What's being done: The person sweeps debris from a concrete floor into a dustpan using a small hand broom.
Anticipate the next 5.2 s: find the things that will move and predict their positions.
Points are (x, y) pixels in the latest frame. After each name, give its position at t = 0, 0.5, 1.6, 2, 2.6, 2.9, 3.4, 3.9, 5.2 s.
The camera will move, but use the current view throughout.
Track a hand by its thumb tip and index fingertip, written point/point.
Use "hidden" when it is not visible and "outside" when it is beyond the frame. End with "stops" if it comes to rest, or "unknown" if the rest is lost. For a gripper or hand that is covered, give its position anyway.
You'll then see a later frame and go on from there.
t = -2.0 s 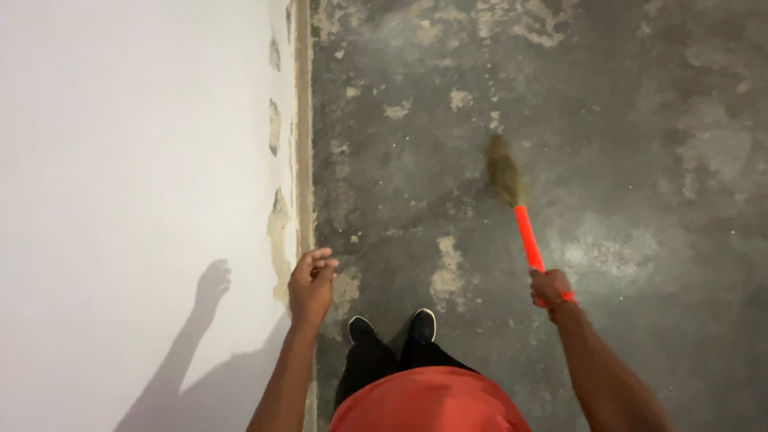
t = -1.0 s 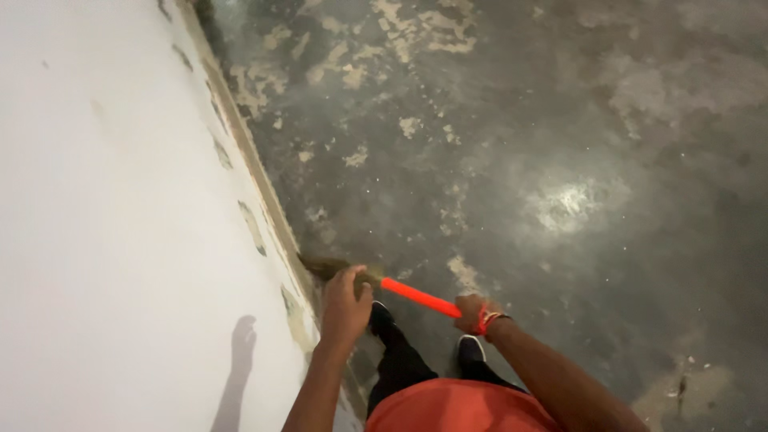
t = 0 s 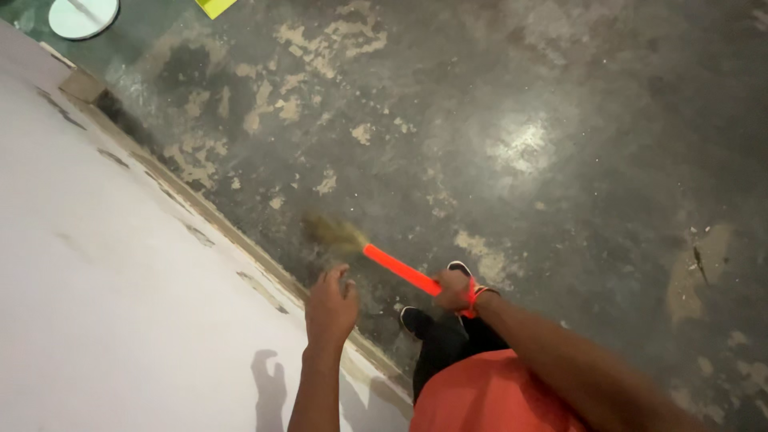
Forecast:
grass broom with orange handle: (378, 256) (427, 244) (379, 264) (468, 200) (370, 238) (372, 267) (460, 186) (341, 226) (313, 165)
left hand: (350, 283)/(344, 267) (346, 284)/(340, 270) (327, 281)/(319, 269) (330, 282)/(323, 270) (346, 275)/(341, 267) (337, 276)/(333, 268) (345, 278)/(339, 267) (296, 231)/(287, 218) (281, 168)/(270, 160)
right hand: (433, 301)/(434, 293) (494, 276)/(483, 261) (441, 286)/(426, 270) (509, 252)/(505, 233) (427, 279)/(415, 260) (434, 294)/(436, 290) (475, 237)/(486, 240) (410, 258)/(401, 240) (379, 187)/(368, 170)

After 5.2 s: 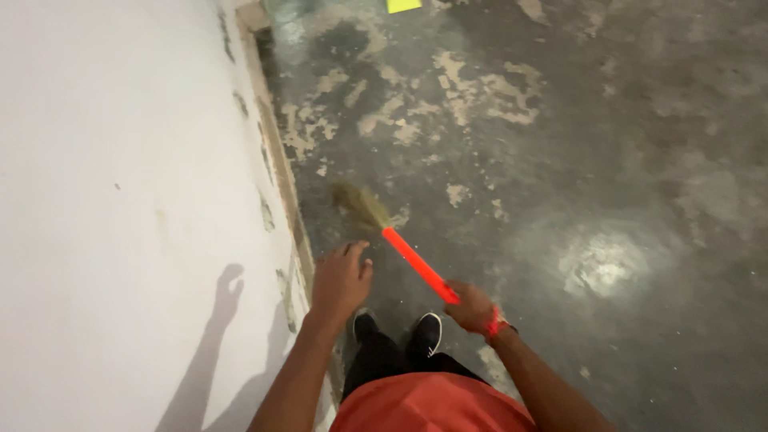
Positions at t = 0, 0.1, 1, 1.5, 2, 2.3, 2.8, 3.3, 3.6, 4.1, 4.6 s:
grass broom with orange handle: (397, 242) (377, 248) (456, 199) (345, 224) (481, 221) (440, 196) (350, 210) (475, 194) (402, 160) (368, 160) (473, 120)
left hand: (367, 262)/(363, 244) (366, 258)/(362, 239) (323, 197)/(326, 184) (303, 189)/(308, 184) (303, 175)/(308, 170) (299, 171)/(305, 166) (290, 170)/(294, 166) (289, 168)/(294, 165) (292, 140)/(298, 138) (276, 88)/(281, 87) (317, 54)/(323, 51)
right hand: (444, 306)/(444, 278) (428, 300)/(425, 274) (452, 288)/(459, 293) (382, 277)/(387, 275) (458, 276)/(464, 290) (423, 278)/(434, 284) (385, 263)/(391, 261) (453, 237)/(454, 257) (411, 229)/(419, 238) (392, 205)/(399, 211) (461, 171)/(465, 189)

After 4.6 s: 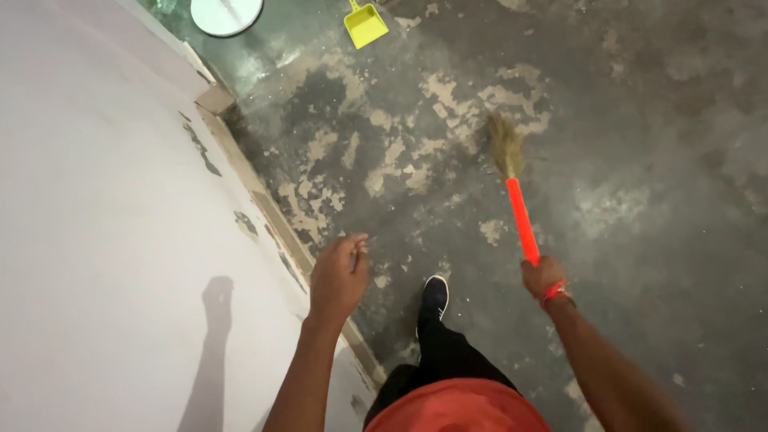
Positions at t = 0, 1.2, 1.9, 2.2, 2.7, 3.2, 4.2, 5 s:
grass broom with orange handle: (515, 194) (477, 179) (312, 223) (369, 184) (418, 146) (289, 202) (417, 76) (357, 110)
left hand: (363, 247)/(365, 235) (295, 190)/(299, 182) (268, 165)/(272, 156) (259, 156)/(265, 148) (260, 161)/(266, 150) (238, 145)/(245, 138) (267, 70)/(270, 62) (247, 54)/(249, 45)
right hand: (521, 258)/(530, 274) (482, 237)/(486, 251) (351, 245)/(361, 243) (396, 232)/(408, 234) (412, 217)/(420, 225) (330, 225)/(345, 224) (415, 145)/(420, 157) (386, 146)/(397, 149)

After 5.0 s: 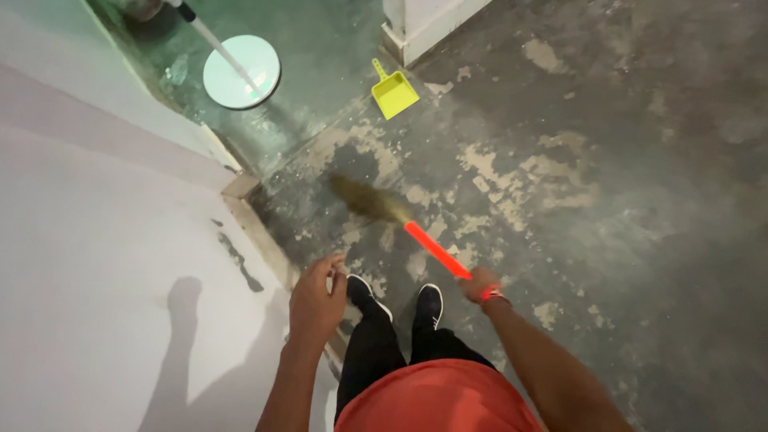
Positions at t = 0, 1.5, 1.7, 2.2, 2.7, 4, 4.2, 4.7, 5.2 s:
grass broom with orange handle: (419, 234) (349, 220) (339, 209) (265, 215) (366, 204) (476, 166) (489, 154) (388, 150) (384, 181)
left hand: (341, 271)/(340, 255) (243, 234)/(248, 223) (246, 234)/(251, 223) (219, 223)/(222, 211) (244, 217)/(248, 209) (360, 126)/(368, 120) (367, 124)/(376, 120) (342, 95)/(355, 88) (348, 98)/(362, 93)
right hand: (457, 279)/(466, 277) (380, 272)/(390, 281) (368, 278)/(376, 280) (298, 249)/(308, 262) (388, 273)/(389, 287) (464, 217)/(463, 224) (445, 215)/(445, 221) (375, 230)/(389, 231) (398, 244)/(400, 248)

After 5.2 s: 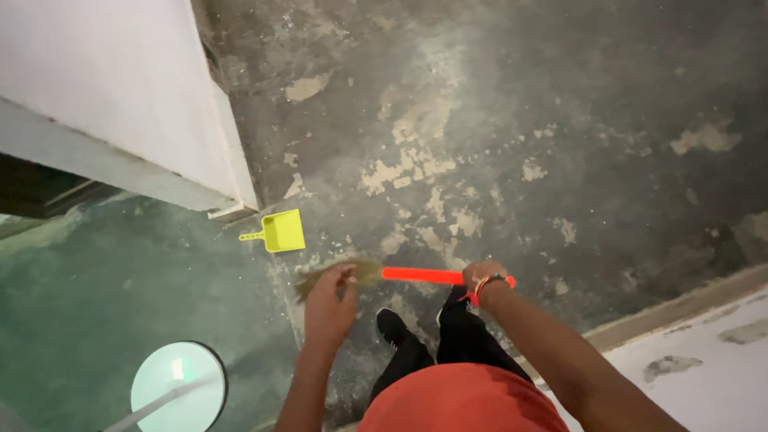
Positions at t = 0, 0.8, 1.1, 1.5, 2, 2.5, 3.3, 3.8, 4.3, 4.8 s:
grass broom with orange handle: (401, 274) (462, 175) (440, 245) (509, 229) (591, 171) (668, 285) (558, 200) (543, 265) (509, 310) (502, 359)
left hand: (352, 282)/(349, 266) (373, 225)/(371, 218) (382, 205)/(385, 201) (401, 199)/(402, 194) (444, 188)/(444, 185) (500, 174)/(501, 173) (494, 192)/(495, 191) (462, 177)/(467, 178) (439, 218)/(444, 219) (414, 280)/(420, 278)
right hand: (472, 281)/(475, 281) (528, 229)/(541, 232) (521, 269)/(532, 265) (581, 260)/(584, 263) (612, 240)/(612, 264) (644, 318)/(628, 328) (560, 267)/(547, 283) (509, 321)/(501, 334) (466, 363)/(452, 372) (447, 406)/(431, 408)

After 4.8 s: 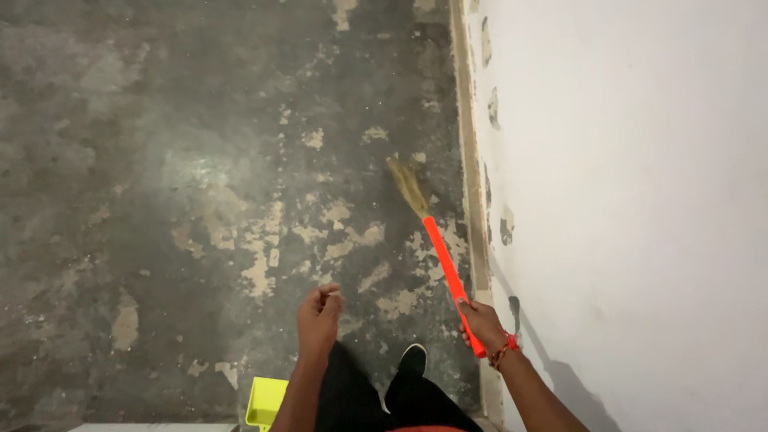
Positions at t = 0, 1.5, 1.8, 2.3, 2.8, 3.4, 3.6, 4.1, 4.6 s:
grass broom with orange handle: (436, 238) (430, 206) (401, 229) (347, 218) (426, 233) (369, 247) (394, 237) (414, 267) (370, 228)
left hand: (335, 293)/(337, 286) (342, 247)/(341, 241) (340, 244)/(340, 239) (331, 245)/(330, 240) (339, 244)/(340, 238) (358, 242)/(359, 238) (361, 244)/(363, 240) (360, 250)/(362, 245) (335, 242)/(336, 237)
right hand: (459, 300)/(458, 314) (426, 222)/(427, 226) (396, 242)/(396, 244) (357, 238)/(355, 239) (422, 237)/(421, 242) (370, 257)/(373, 262) (393, 250)/(398, 241) (410, 275)/(411, 275) (368, 234)/(376, 228)

